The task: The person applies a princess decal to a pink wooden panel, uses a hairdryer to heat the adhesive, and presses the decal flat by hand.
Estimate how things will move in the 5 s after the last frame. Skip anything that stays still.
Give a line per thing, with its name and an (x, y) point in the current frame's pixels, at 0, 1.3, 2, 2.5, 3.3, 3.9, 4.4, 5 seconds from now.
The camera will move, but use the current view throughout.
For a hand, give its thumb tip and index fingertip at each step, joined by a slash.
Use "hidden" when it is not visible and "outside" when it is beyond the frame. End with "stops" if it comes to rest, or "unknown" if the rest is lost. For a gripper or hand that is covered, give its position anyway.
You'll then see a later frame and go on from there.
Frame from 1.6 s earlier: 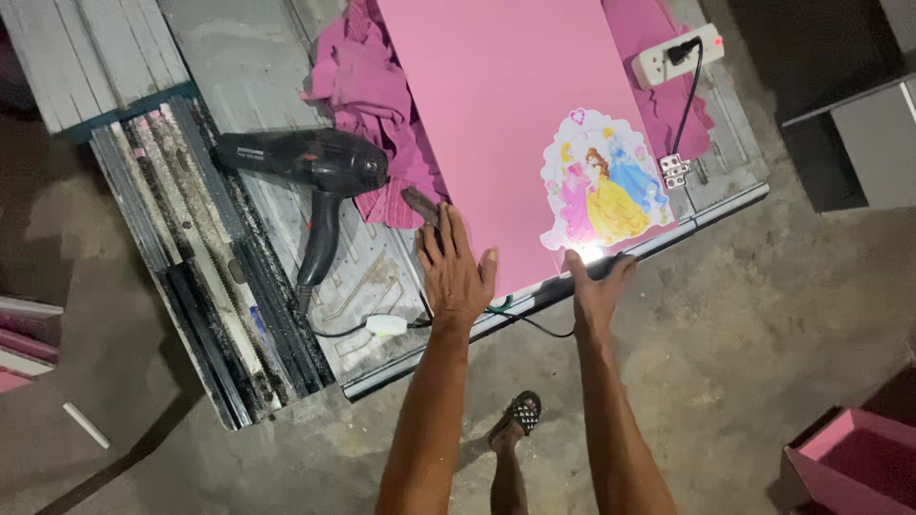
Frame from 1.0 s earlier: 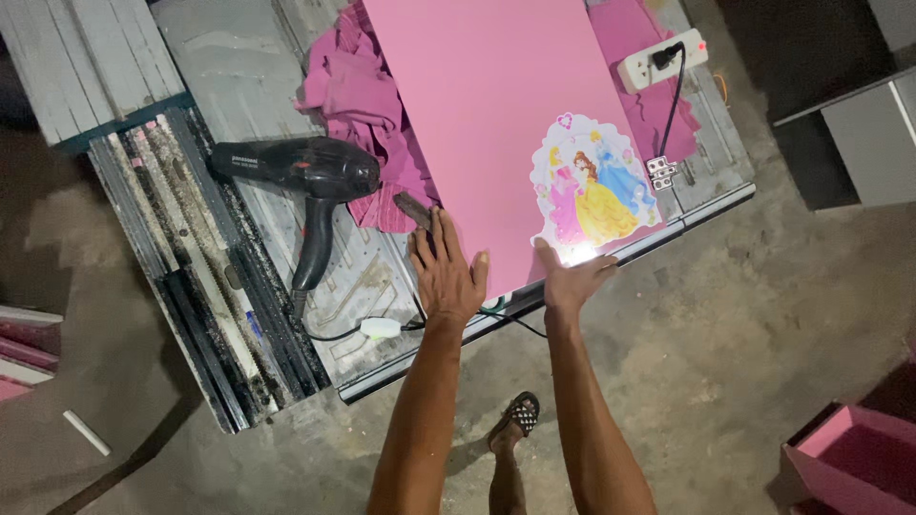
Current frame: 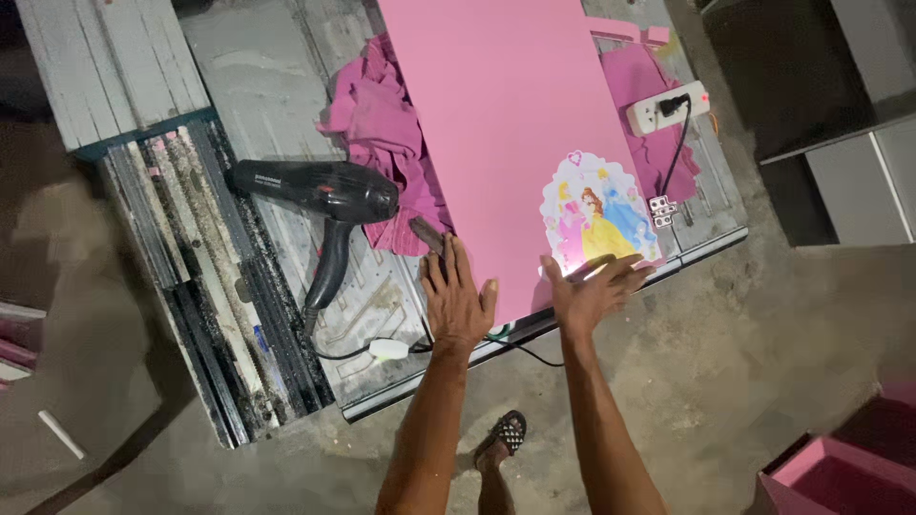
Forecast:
black hair dryer: (335, 195) (335, 195) (326, 193) (386, 208) outside outside (832, 217) (707, 86)
left hand: (495, 279)/(457, 239) (490, 281)/(452, 240) (360, 278)/(309, 252) (437, 309)/(409, 294) (694, 478)/(700, 437) outside (653, 403)/(658, 385) (520, 301)/(477, 260)
right hand: (545, 256)/(645, 253) (541, 192)/(621, 136) (679, 338)/(688, 314) (623, 435)/(613, 380) outside outside (811, 281)/(796, 263) (681, 173)/(680, 163)

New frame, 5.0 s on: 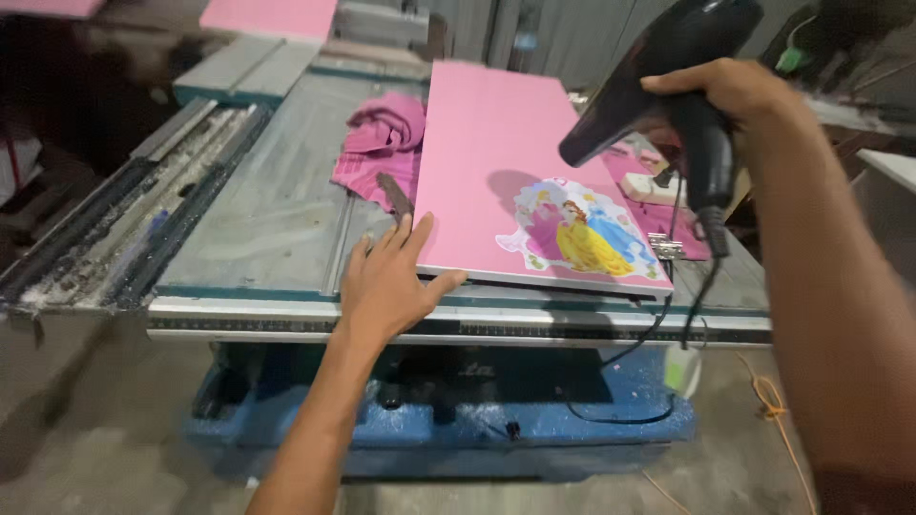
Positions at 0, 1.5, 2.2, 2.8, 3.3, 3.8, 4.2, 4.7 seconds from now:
black hair dryer: (670, 72) (682, 82) (636, 70) (637, 67) (662, 82) (681, 93) (669, 91) (637, 79)
left hand: (465, 272)/(430, 216) (458, 264)/(412, 204) stops
right hand: (645, 86)/(649, 105) (655, 107)/(671, 129) (611, 112)/(629, 112) (614, 92)/(617, 107) (642, 96)/(638, 114) (657, 111)/(666, 128) (638, 125)/(667, 125) (607, 120)/(628, 123)

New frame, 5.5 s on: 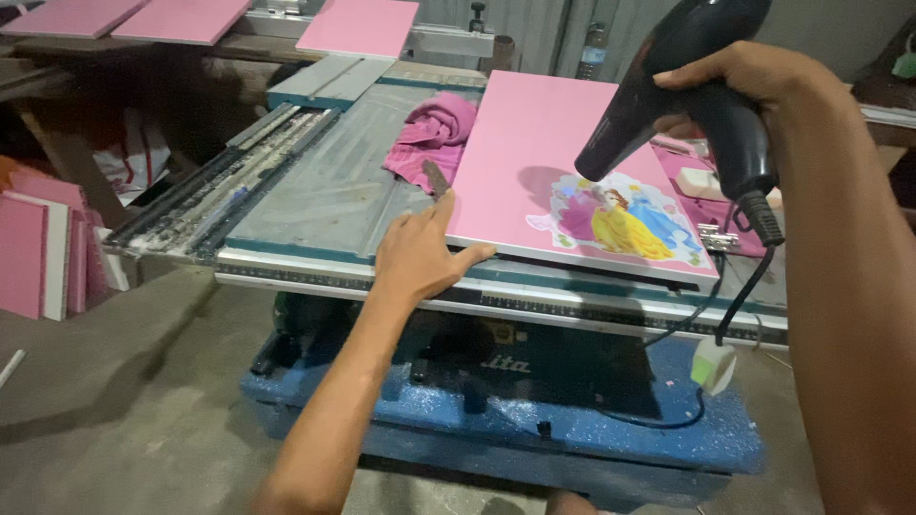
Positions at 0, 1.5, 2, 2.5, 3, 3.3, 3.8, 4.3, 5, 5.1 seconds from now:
black hair dryer: (684, 69) (668, 80) (656, 73) (717, 76) (736, 91) (707, 91) (665, 78) (692, 80) (748, 98) (742, 105)
left hand: (493, 246)/(448, 190) (488, 243)/(447, 187) (489, 243)/(446, 188) (489, 245)/(446, 188) (488, 244)/(446, 187) (489, 244)/(447, 187) (489, 244)/(447, 188) (519, 250)/(481, 190) (583, 263)/(565, 202) (585, 262)/(566, 202)
right hand: (658, 84)/(658, 97) (635, 103)/(656, 118) (628, 85)/(629, 104) (679, 97)/(687, 120) (698, 115)/(742, 109) (676, 109)/(694, 138) (633, 92)/(636, 115) (657, 97)/(658, 119) (707, 122)/(733, 129) (700, 129)/(730, 129)

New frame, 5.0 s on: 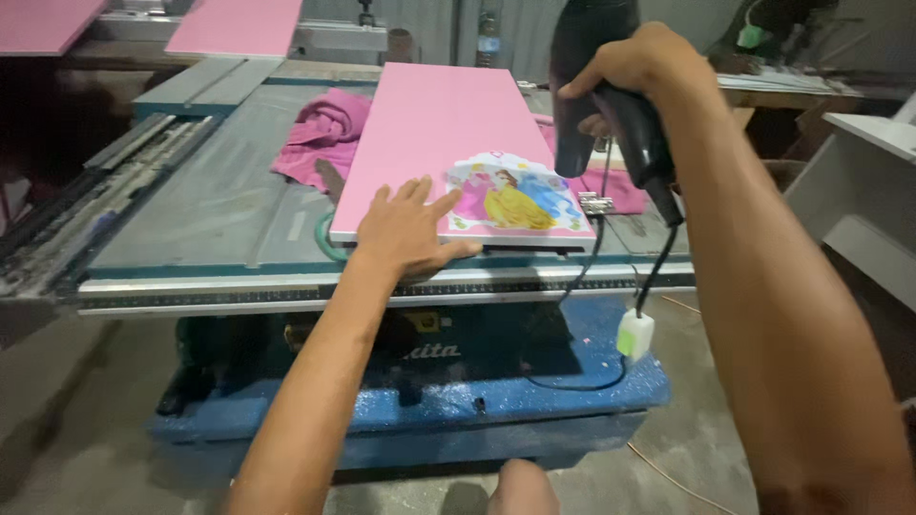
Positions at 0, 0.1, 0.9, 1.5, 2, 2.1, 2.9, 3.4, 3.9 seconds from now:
black hair dryer: (594, 74) (591, 81) (563, 53) (546, 59) (570, 69) (578, 70) (585, 69) (543, 63) (525, 64)
left hand: (481, 244)/(460, 188) (482, 243)/(461, 188) (475, 238)/(445, 175) (497, 239)/(432, 151) (500, 240)/(441, 173) (499, 238)/(441, 173) (500, 239)/(442, 175) (500, 240)/(433, 155) (499, 239)/(430, 149)
right hand: (564, 98)/(588, 103) (561, 106)/(586, 104) (533, 78)/(561, 83) (516, 73)/(532, 99) (541, 98)/(563, 111) (550, 100)/(574, 113) (556, 100)/(582, 108) (513, 89)/(535, 102) (498, 77)/(513, 99)

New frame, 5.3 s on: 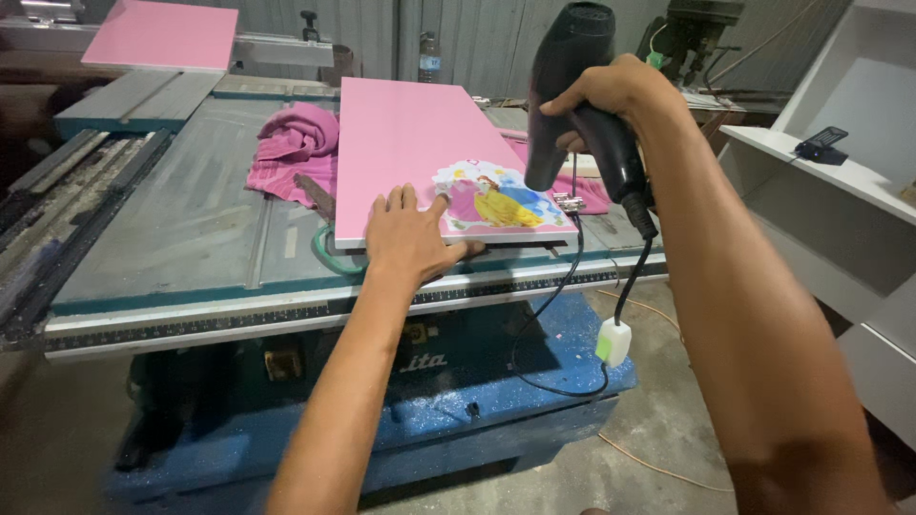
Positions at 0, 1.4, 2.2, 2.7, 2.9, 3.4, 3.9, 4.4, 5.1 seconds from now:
black hair dryer: (572, 89) (526, 84) (508, 85) (515, 87) (524, 89) (547, 92) (566, 93) (577, 97) (575, 102)
left hand: (483, 240)/(446, 196) (484, 243)/(432, 188) (485, 243)/(429, 195) (484, 244)/(426, 192) (488, 244)/(427, 191) (485, 242)/(432, 208) (482, 242)/(436, 204) (479, 244)/(435, 205) (479, 241)/(435, 198)
right hand: (546, 116)/(569, 123) (502, 111)/(522, 117) (483, 96)/(494, 113) (489, 99)/(501, 117) (498, 101)/(510, 120) (518, 106)/(531, 127) (540, 111)/(555, 131) (550, 118)/(569, 130) (549, 126)/(571, 135)

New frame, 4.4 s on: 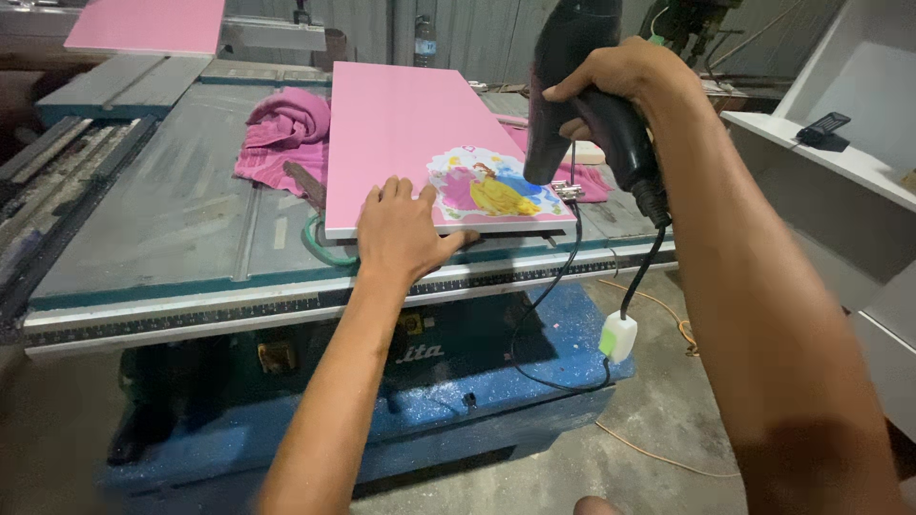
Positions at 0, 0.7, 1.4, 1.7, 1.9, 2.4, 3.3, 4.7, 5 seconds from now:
black hair dryer: (575, 79) (573, 84) (535, 79) (516, 80) (503, 78) (491, 77) (532, 84) (580, 89) (581, 89)
left hand: (475, 232)/(429, 193) (475, 229)/(429, 185) (479, 233)/(425, 180) (477, 232)/(422, 180) (479, 233)/(417, 181) (476, 232)/(410, 160) stops
right hand: (547, 101)/(567, 113) (546, 109)/(569, 119) (510, 98)/(531, 114) (491, 94)/(506, 110) (480, 93)/(490, 108) (467, 89)/(474, 104) (508, 98)/(519, 117) (557, 107)/(574, 120) (559, 104)/(577, 126)

